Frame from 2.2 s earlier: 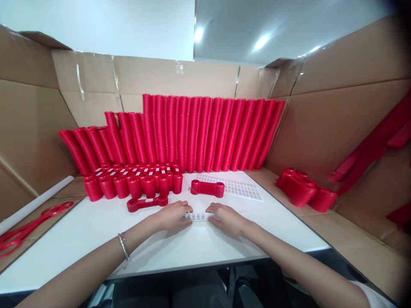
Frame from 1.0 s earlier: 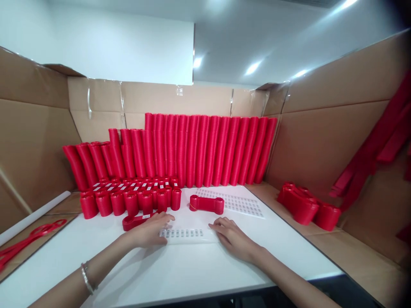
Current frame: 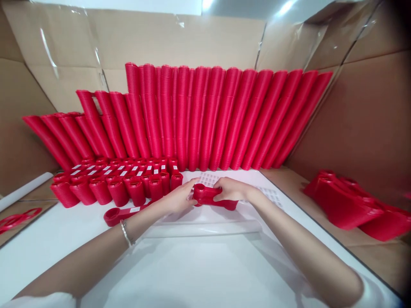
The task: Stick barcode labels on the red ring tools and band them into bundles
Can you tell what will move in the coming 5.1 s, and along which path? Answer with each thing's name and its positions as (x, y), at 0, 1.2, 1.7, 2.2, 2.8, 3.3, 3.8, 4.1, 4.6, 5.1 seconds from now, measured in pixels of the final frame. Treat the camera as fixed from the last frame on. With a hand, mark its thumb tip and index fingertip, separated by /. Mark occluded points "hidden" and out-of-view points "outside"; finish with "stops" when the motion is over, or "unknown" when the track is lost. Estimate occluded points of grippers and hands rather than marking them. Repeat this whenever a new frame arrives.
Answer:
bunch of red ring tools: (214, 195) (216, 199) (212, 212) (212, 212) (213, 211) (213, 208) (213, 209) (212, 209) (212, 207) (208, 222)
small barcode sticker: hidden hidden hidden (211, 206) (214, 207) (212, 206) (211, 211) (209, 212) (209, 217) (209, 239)
left hand: (201, 201)/(205, 181) (196, 217)/(196, 224) (201, 227)/(201, 233) (210, 200)/(206, 208) (212, 203)/(211, 211) (211, 205)/(208, 208) (206, 194)/(204, 192) (216, 202)/(209, 193) (192, 193)/(200, 192) (194, 223)/(195, 228)
right hand: (218, 199)/(221, 199) (231, 216)/(222, 214) (228, 229)/(223, 228) (228, 228)/(222, 227) (227, 228)/(223, 226) (226, 228)/(224, 227) (225, 228)/(223, 227) (225, 228)/(222, 227) (228, 228)/(221, 226) (229, 234)/(220, 230)

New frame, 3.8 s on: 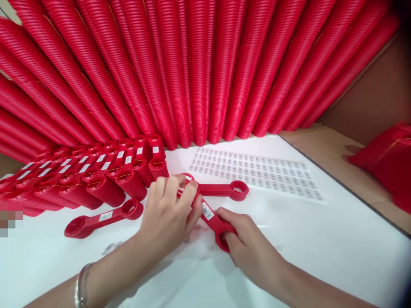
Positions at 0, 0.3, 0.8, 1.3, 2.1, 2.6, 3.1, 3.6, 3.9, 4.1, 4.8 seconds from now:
bunch of red ring tools: (208, 213) (206, 214) (205, 214) (201, 230) (206, 229) (205, 228) (205, 228) (206, 226) (205, 223) (205, 225) (200, 237)
small barcode sticker: (207, 210) (203, 212) (203, 221) (204, 256) (201, 252) (201, 252) (202, 253) (199, 248) (199, 240) (200, 243) (202, 264)
small barcode sticker: hidden hidden hidden hidden (203, 221) (202, 220) (203, 219) (203, 214) (203, 212) (202, 214) (198, 255)
left hand: (195, 194)/(193, 187) (212, 205)/(201, 187) (167, 201)/(183, 196) (183, 230)/(185, 236) (199, 214)/(195, 228) (199, 214)/(197, 228) (199, 214)/(197, 227) (202, 215)/(193, 220) (194, 193)/(184, 179) (188, 191)/(181, 178) (176, 237)/(181, 238)
right hand: (228, 236)/(224, 238) (228, 236)/(222, 238) (232, 237)/(221, 237) (234, 244)/(220, 242) (231, 240)/(224, 242) (230, 239)/(222, 240) (231, 239)/(221, 241) (230, 239)/(220, 240) (230, 238)/(222, 238) (231, 242)/(221, 239) (233, 246)/(225, 244)

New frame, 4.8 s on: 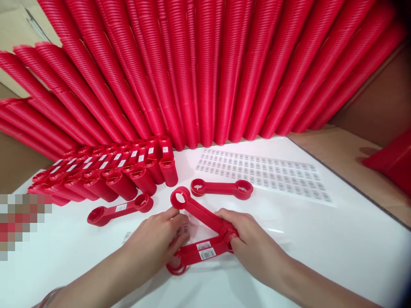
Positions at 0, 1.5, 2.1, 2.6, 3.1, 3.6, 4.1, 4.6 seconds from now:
bunch of red ring tools: (205, 229) (213, 223) (207, 229) (206, 235) (205, 239) (204, 238) stops
small barcode sticker: (207, 253) (205, 242) (207, 250) (211, 257) (211, 264) (208, 259) stops
small barcode sticker: (204, 246) hidden (203, 242) (206, 247) (206, 254) stops
small barcode sticker: hidden hidden (206, 214) (203, 237) (203, 246) stops
small barcode sticker: hidden hidden hidden hidden hidden (203, 228) (206, 217) (206, 217)
left hand: (183, 228)/(188, 230) (209, 207)/(199, 207) (174, 203)/(180, 198) (175, 220)/(171, 230) (178, 226)/(179, 230) (199, 220)/(196, 232) (203, 212)/(200, 222) (204, 213)/(202, 223)

